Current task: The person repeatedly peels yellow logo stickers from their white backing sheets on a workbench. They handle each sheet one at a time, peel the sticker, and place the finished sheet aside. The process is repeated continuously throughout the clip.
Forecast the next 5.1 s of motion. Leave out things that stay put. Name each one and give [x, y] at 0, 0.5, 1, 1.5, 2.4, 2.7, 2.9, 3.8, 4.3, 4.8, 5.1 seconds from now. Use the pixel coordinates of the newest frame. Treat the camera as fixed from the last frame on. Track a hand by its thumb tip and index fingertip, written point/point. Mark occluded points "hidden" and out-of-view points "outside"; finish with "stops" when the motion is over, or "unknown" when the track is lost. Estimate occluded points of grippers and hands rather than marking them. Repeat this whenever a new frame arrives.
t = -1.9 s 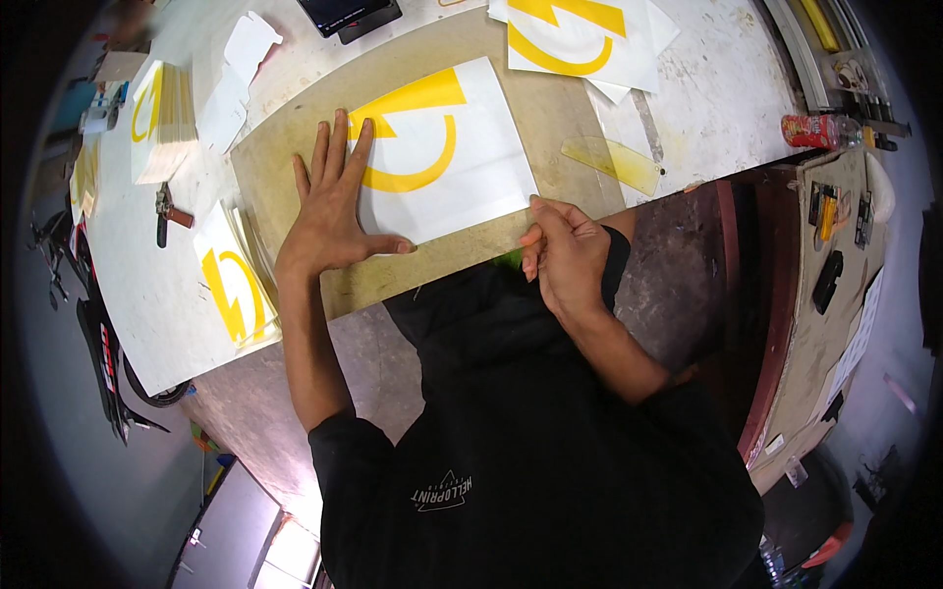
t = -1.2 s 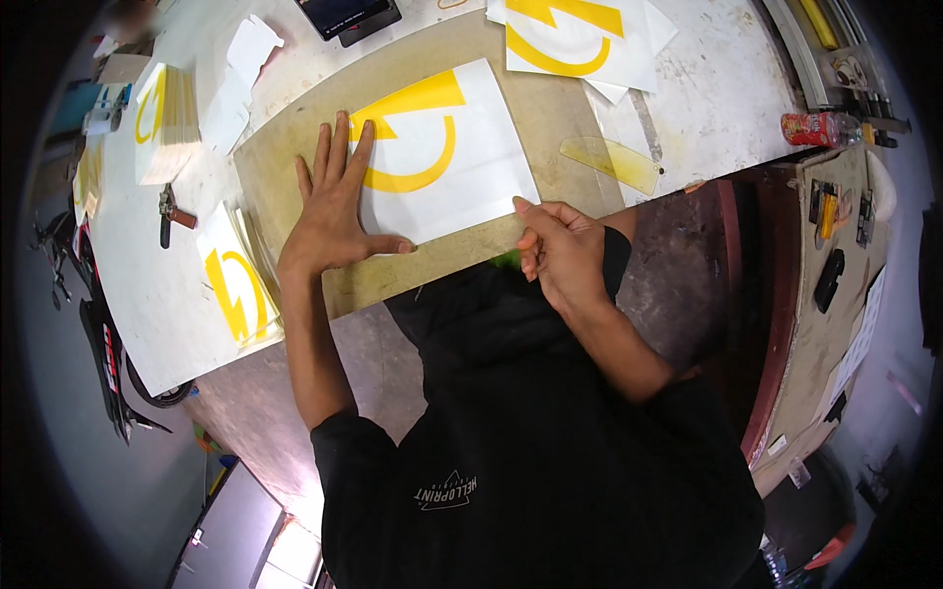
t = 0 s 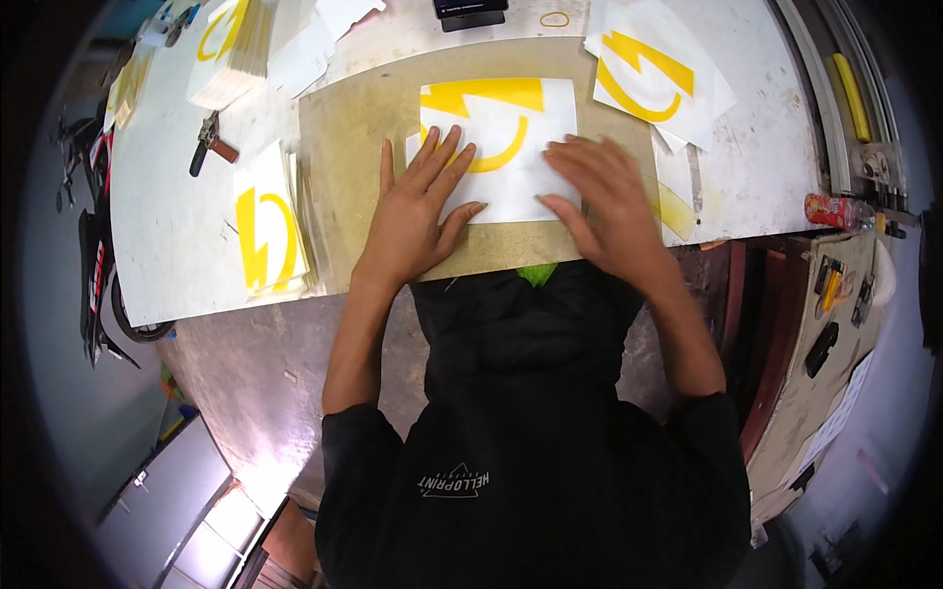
white paper sheet with yellow logo: [495, 150] [493, 151] [498, 166] [498, 172] [497, 173] [500, 171] [498, 174] [493, 172] [503, 170] stops
translucent yellow plastic scraper: [673, 208] [673, 208] [673, 208] [673, 208] [673, 208] [673, 208] [673, 208] [673, 208] [598, 197] [516, 190] [533, 162]
left hand: [475, 211]/[472, 148] [466, 205]/[463, 163] [463, 224]/[471, 200] [477, 243]/[473, 207] [448, 219]/[449, 200] [442, 222]/[441, 203] [439, 223]/[439, 204] [488, 210]/[468, 145] [485, 206]/[454, 143] stops
right hand: [545, 213]/[544, 168] [548, 196]/[541, 158] [550, 217]/[539, 197] [540, 242]/[538, 207] [535, 218]/[544, 211] [491, 220]/[485, 199] [576, 213]/[574, 191] [493, 143]/[493, 117] [602, 182]/[619, 141] [556, 230]/[558, 204] [554, 210]/[553, 174]

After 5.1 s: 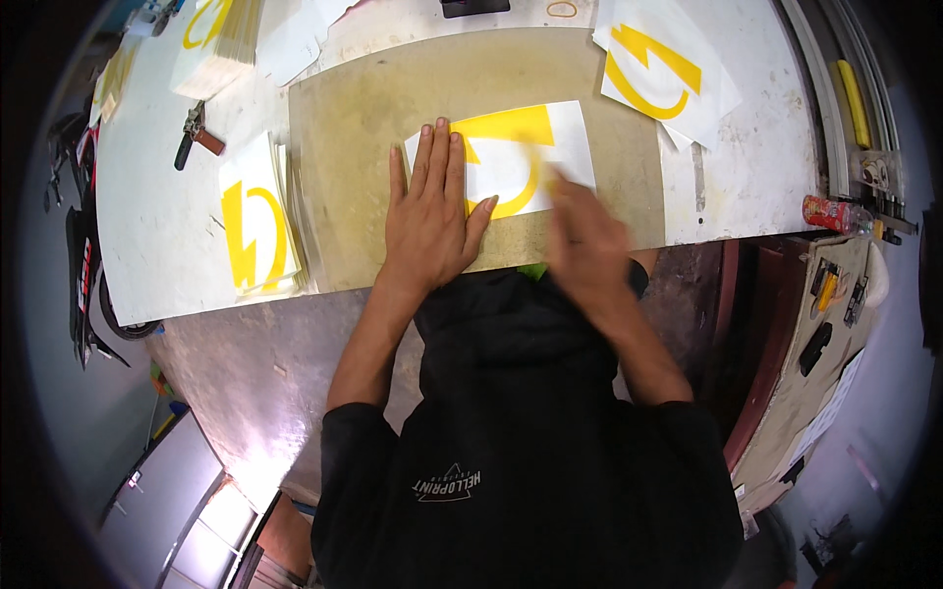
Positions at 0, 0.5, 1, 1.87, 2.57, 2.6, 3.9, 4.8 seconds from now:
white paper sheet with yellow logo: [504, 162] [510, 178] [506, 184] [510, 177] [506, 179] [507, 178] [450, 129] [252, 217]
white paper sheet with yellow logo: [657, 69] [657, 69] [657, 69] [657, 69] [657, 69] [657, 69] [657, 69] [488, 211]
translucent yellow plastic scraper: [538, 158] [578, 132] [526, 182] [520, 282] [533, 244] [539, 241] hidden [671, 197]
left hand: [489, 199]/[451, 136] [506, 200]/[465, 154] [512, 141]/[529, 126] [517, 203]/[508, 147] [513, 244]/[509, 163] [513, 247]/[509, 163] [411, 203]/[408, 193] [405, 212]/[434, 202]
right hand: [556, 206]/[556, 169] [592, 173]/[588, 136] [534, 235]/[510, 204] [564, 293]/[544, 280] [561, 248]/[548, 225] [568, 248]/[558, 224] [668, 150]/[683, 126] [500, 292]/[491, 276]

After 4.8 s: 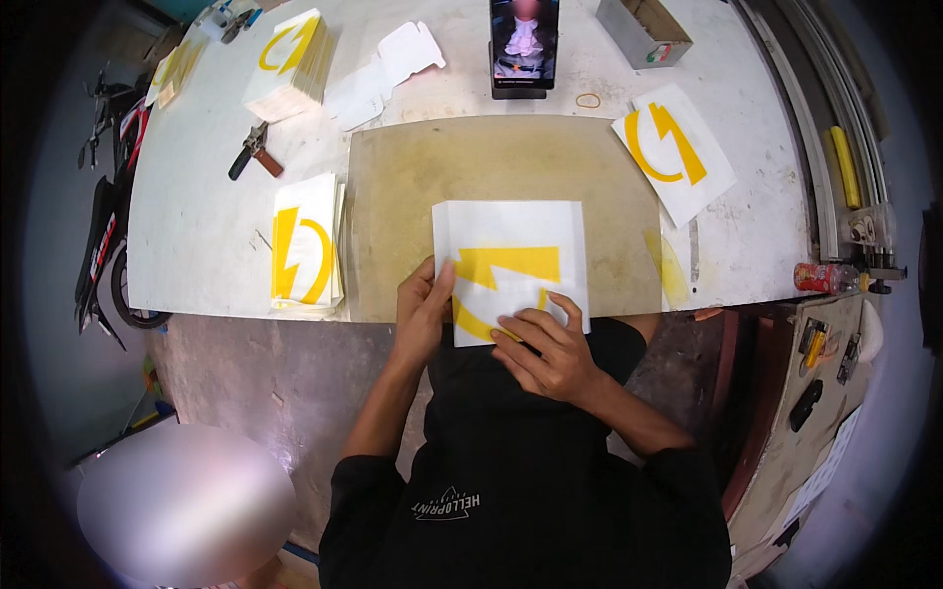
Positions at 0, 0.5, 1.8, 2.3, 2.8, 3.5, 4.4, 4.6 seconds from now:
white paper sheet with yellow logo: [510, 272] [522, 268] [531, 228] [535, 215] [532, 229] [532, 222] stops
left hand: [442, 262]/[466, 259] [446, 263]/[468, 257] [499, 267]/[463, 212] [509, 283]/[526, 256] [489, 318]/[492, 280] [497, 314]/[498, 280] [479, 295]/[473, 167] [487, 289]/[477, 163]
right hand: [513, 344]/[508, 327] [595, 263]/[594, 259] [579, 256]/[587, 228] [581, 274]/[593, 250] [514, 320]/[525, 285] [492, 234]/[489, 193] [508, 226]/[525, 158] [564, 216]/[586, 157]

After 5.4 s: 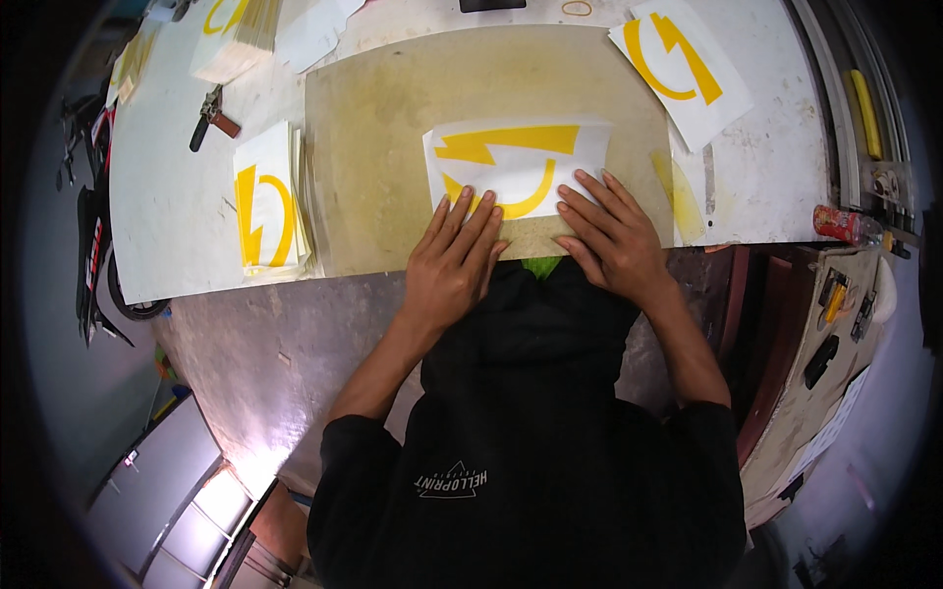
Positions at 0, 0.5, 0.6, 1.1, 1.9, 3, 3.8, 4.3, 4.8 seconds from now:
white paper sheet with yellow logo: [514, 169] [515, 170] [517, 169] [509, 170] [515, 164] [522, 158] [536, 168] [539, 175] [542, 164]
translucent yellow plastic scraper: [678, 196] [678, 196] [678, 196] [678, 196] [678, 196] [626, 114] [545, 163] [546, 271] [606, 212]
left hand: [496, 244]/[498, 211] [495, 246]/[497, 214] [463, 252]/[466, 219] [528, 255]/[518, 211] [513, 200]/[477, 134] [525, 201]/[478, 139] [529, 127]/[543, 108] [541, 202]/[536, 142] [530, 244]/[540, 156]
right hand: [562, 241]/[563, 209] [524, 249]/[522, 216] [568, 239]/[566, 209] [541, 178]/[533, 142] [600, 167]/[615, 128] [619, 143]/[626, 118] [570, 202]/[556, 189] [575, 286]/[563, 272] [622, 223]/[628, 199]

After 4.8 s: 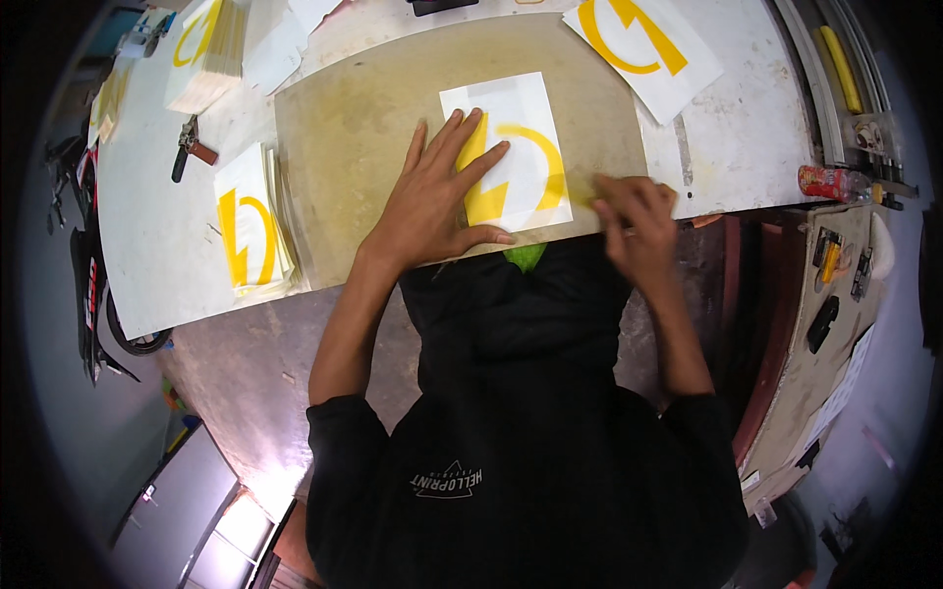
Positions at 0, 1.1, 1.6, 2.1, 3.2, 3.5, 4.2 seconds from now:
white paper sheet with yellow logo: [508, 155] [240, 216] [240, 224] stops
white paper sheet with yellow logo: [642, 44] [634, 41] [506, 146] [501, 185] [498, 168] [497, 148] [487, 123]
translucent yellow plastic scraper: [579, 194] [662, 176] stops
left hand: [508, 235]/[508, 147] [269, 282]/[263, 264] [445, 150]/[460, 124] [390, 174]/[415, 162] [409, 138]/[452, 130] [429, 186]/[440, 122] [455, 172]/[378, 112]
right hand: [600, 205]/[602, 180] [647, 87]/[652, 83] [559, 226]/[553, 208] [595, 170]/[594, 175] [590, 126]/[542, 117] [551, 206]/[549, 135] [546, 150]/[555, 125]

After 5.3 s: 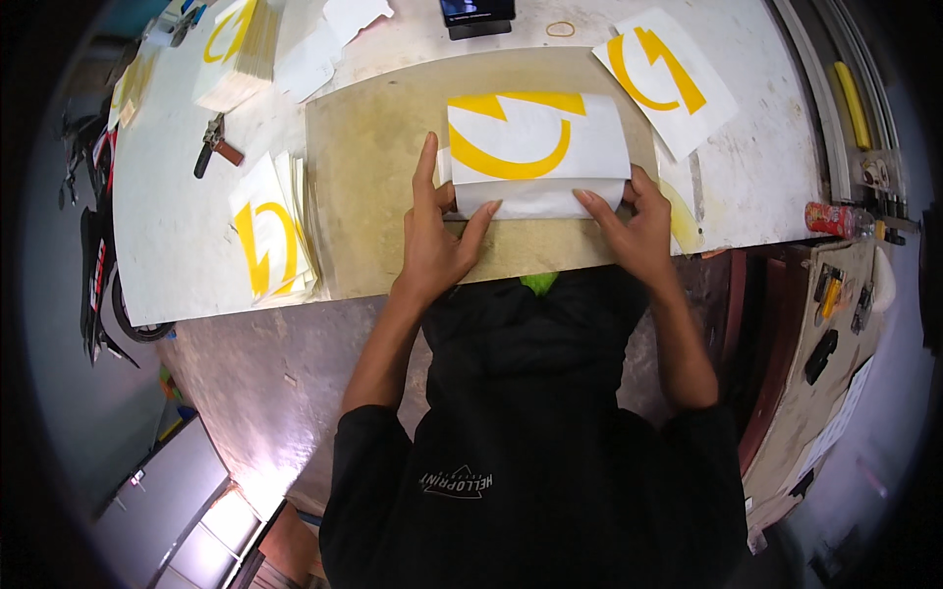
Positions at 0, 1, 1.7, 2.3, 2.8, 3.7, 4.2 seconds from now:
left hand: [490, 211]/[426, 139] [517, 233]/[525, 203] [483, 226]/[464, 185] [464, 223]/[437, 176] [536, 269]/[528, 217] [498, 270]/[484, 213] [487, 272]/[466, 215]
right hand: [579, 197]/[593, 171] [561, 230]/[561, 206] [566, 229]/[566, 220] [580, 241]/[566, 225] [550, 266]/[546, 230] [503, 252]/[495, 206] [504, 255]/[491, 208]

